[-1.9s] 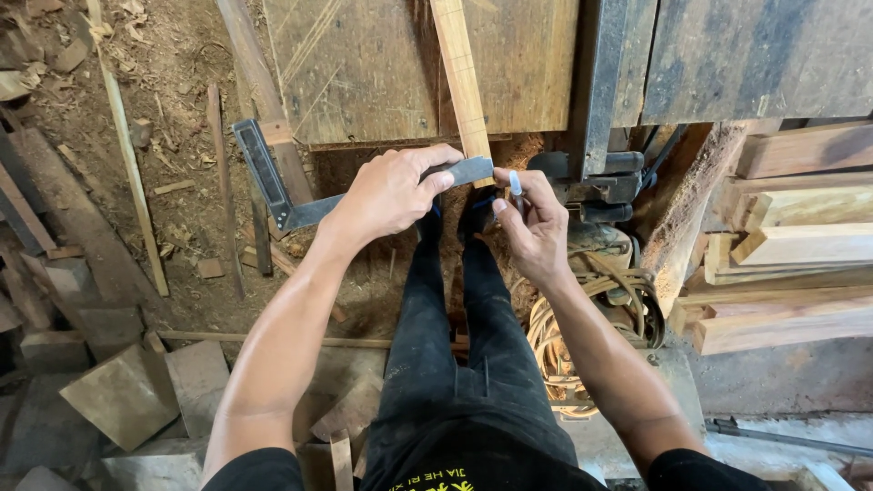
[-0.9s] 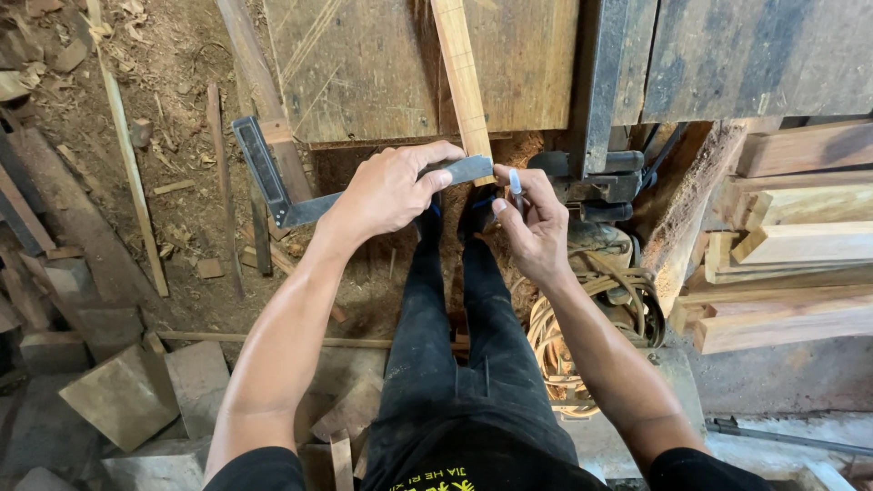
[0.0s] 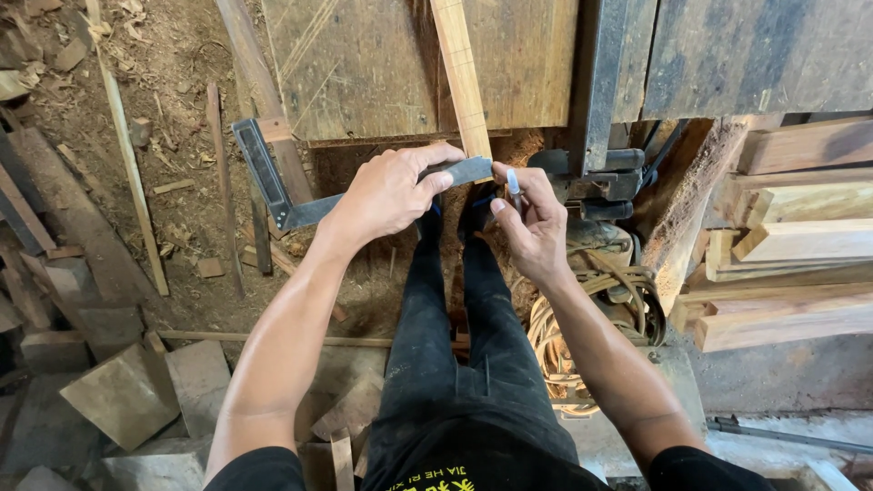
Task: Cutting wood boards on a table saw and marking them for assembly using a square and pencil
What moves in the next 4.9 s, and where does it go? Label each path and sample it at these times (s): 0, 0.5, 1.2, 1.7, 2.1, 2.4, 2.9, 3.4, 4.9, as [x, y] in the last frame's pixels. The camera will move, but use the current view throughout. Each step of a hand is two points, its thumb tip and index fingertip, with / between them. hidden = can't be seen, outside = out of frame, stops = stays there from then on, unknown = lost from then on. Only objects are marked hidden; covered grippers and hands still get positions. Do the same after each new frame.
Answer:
metal try square with black handle: [308, 211] [307, 212] [308, 211] [319, 203] stops
pale blue marking pen: [514, 188] [515, 188] [515, 186] [529, 145] [540, 143] [540, 143] [541, 143] [540, 145] [528, 165]
right hand: [495, 196]/[498, 163] [498, 198]/[503, 163] [497, 194]/[497, 169] [507, 160]/[499, 157] [509, 158]/[499, 155] [509, 157]/[499, 153] [512, 157]/[503, 152] [513, 158]/[506, 153] [505, 179]/[501, 167]

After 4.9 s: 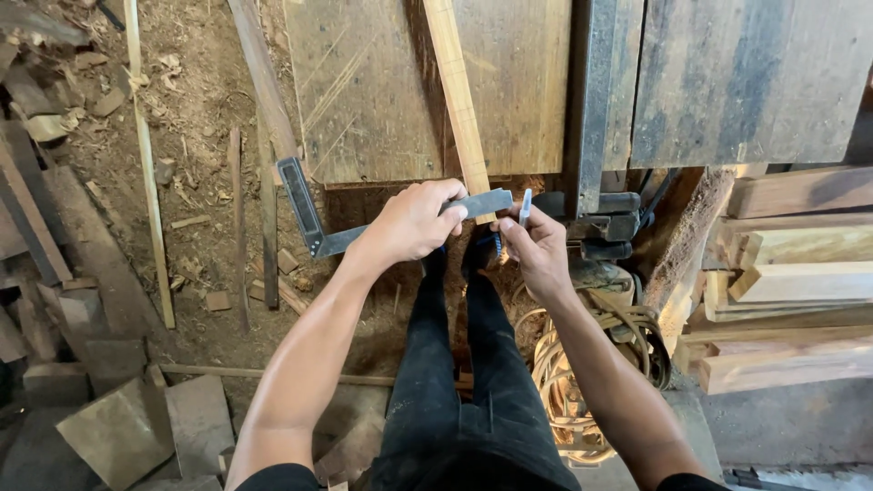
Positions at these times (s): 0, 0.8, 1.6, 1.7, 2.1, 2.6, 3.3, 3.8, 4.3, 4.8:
pale blue marking pen: [525, 209] [527, 212] [531, 218] [529, 221] [522, 225] [522, 226] [552, 255] [539, 260] [532, 262] [539, 277]
left hand: [461, 212]/[463, 224] [462, 213]/[462, 223] [455, 212]/[464, 201] [455, 212]/[465, 203] stops
right hand: [504, 221]/[500, 210] [505, 225]/[502, 213] [509, 227]/[508, 203] [507, 230]/[506, 205] [501, 233]/[498, 210] [502, 235]/[498, 210] [563, 246]/[519, 229] [521, 229]/[509, 210] [513, 230]/[500, 209] [522, 245]/[523, 232]

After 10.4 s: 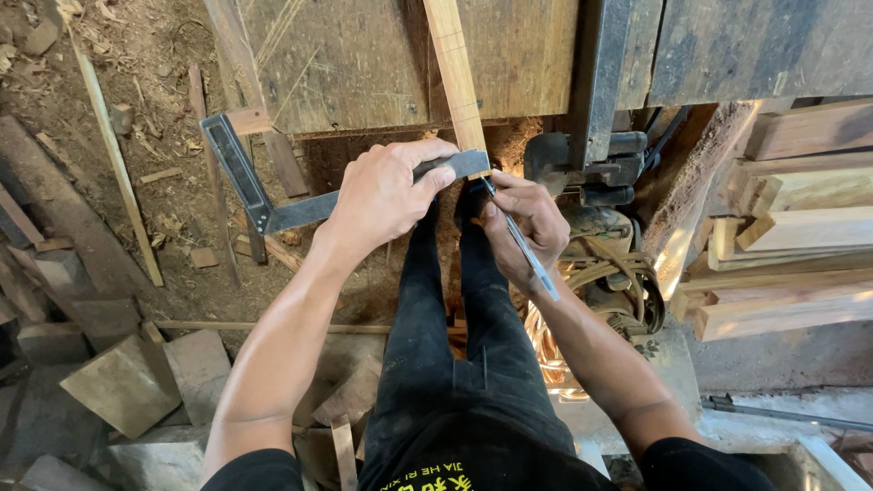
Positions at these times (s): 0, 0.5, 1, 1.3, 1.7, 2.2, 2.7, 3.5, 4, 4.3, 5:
metal try square with black handle: [299, 213] [300, 213] [299, 212] [299, 213] [298, 213] [299, 213] [297, 215] [253, 362] [272, 401] [524, 401] [832, 313]
pale blue marking pen: [521, 239] [520, 238] [518, 238] [519, 238] [520, 239] [519, 240] [523, 245] [531, 225] [608, 384] [493, 449] [752, 312]
left hand: [445, 169]/[460, 156] [444, 170]/[460, 156] [444, 169]/[460, 155] [444, 170]/[461, 156] [444, 170]/[460, 156] [442, 171]/[459, 159] [441, 169]/[457, 156] [368, 278]/[372, 257] [381, 342]/[386, 342] [536, 440]/[513, 459] [638, 277]/[614, 250]
right hand: [488, 203]/[494, 198] [487, 203]/[494, 199] [485, 200]/[492, 196] [485, 200]/[492, 196] [485, 198]/[490, 195] [487, 194]/[494, 192] [492, 194]/[498, 194] [487, 178]/[508, 207] [567, 325]/[565, 349] [501, 435]/[486, 403] [741, 304]/[716, 309]

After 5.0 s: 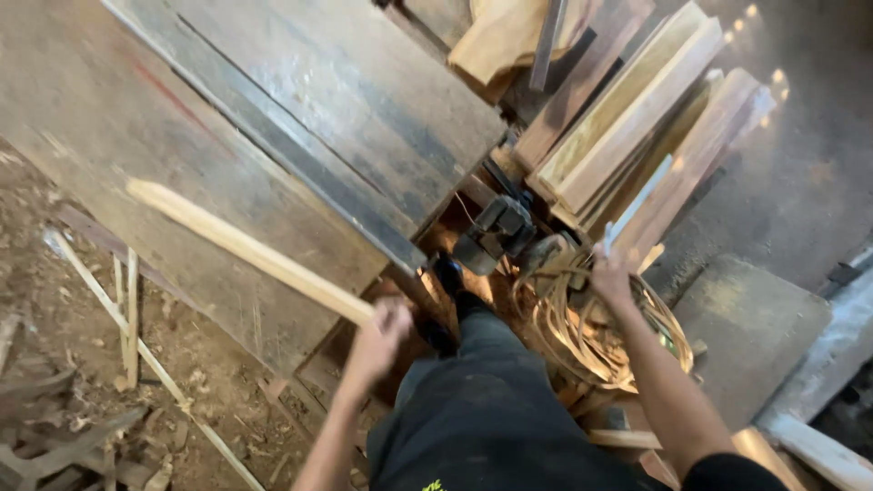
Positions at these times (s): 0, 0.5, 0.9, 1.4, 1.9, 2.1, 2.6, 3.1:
metal try square with black handle: [638, 202] [642, 143] [627, 163] [624, 172] [624, 172] [624, 172] hidden hidden
pale blue marking pen: [607, 240] [629, 157] [634, 154] [535, 232] [396, 341] [412, 391] [436, 328] [421, 292]
left hand: [407, 315]/[406, 310] [404, 338]/[409, 359] [419, 327]/[417, 332] [425, 312]/[411, 303] [431, 390]/[434, 388] [437, 438]/[435, 428] [420, 380]/[420, 379] [389, 332]/[391, 334]
right hand: [590, 244]/[596, 255] [617, 166]/[615, 176] [622, 160]/[620, 168] [539, 193]/[537, 195] [402, 358]/[396, 349] [410, 380]/[396, 382] [442, 334]/[439, 329] [429, 292]/[430, 297]

